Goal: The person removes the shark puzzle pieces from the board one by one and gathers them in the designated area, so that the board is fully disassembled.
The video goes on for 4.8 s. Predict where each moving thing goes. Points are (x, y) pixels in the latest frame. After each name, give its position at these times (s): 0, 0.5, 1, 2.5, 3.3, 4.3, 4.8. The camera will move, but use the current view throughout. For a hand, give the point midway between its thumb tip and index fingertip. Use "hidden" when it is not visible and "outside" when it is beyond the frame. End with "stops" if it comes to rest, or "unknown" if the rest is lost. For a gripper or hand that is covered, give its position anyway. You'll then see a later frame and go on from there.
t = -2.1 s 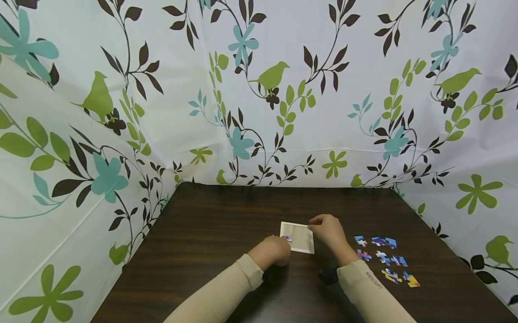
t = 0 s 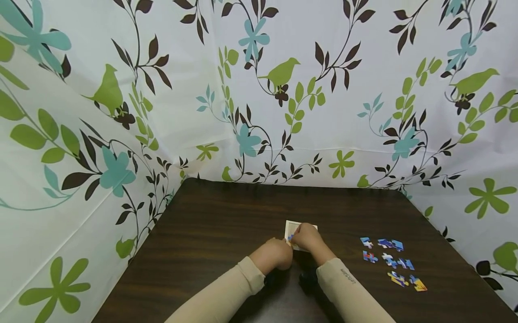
purple and yellow puzzle piece: (291, 240) (293, 241) (309, 226) (362, 241) (375, 257) (378, 273) (378, 272)
right hand: (294, 244) (292, 239) (308, 224) (364, 239) (377, 255) (379, 270) (379, 270)

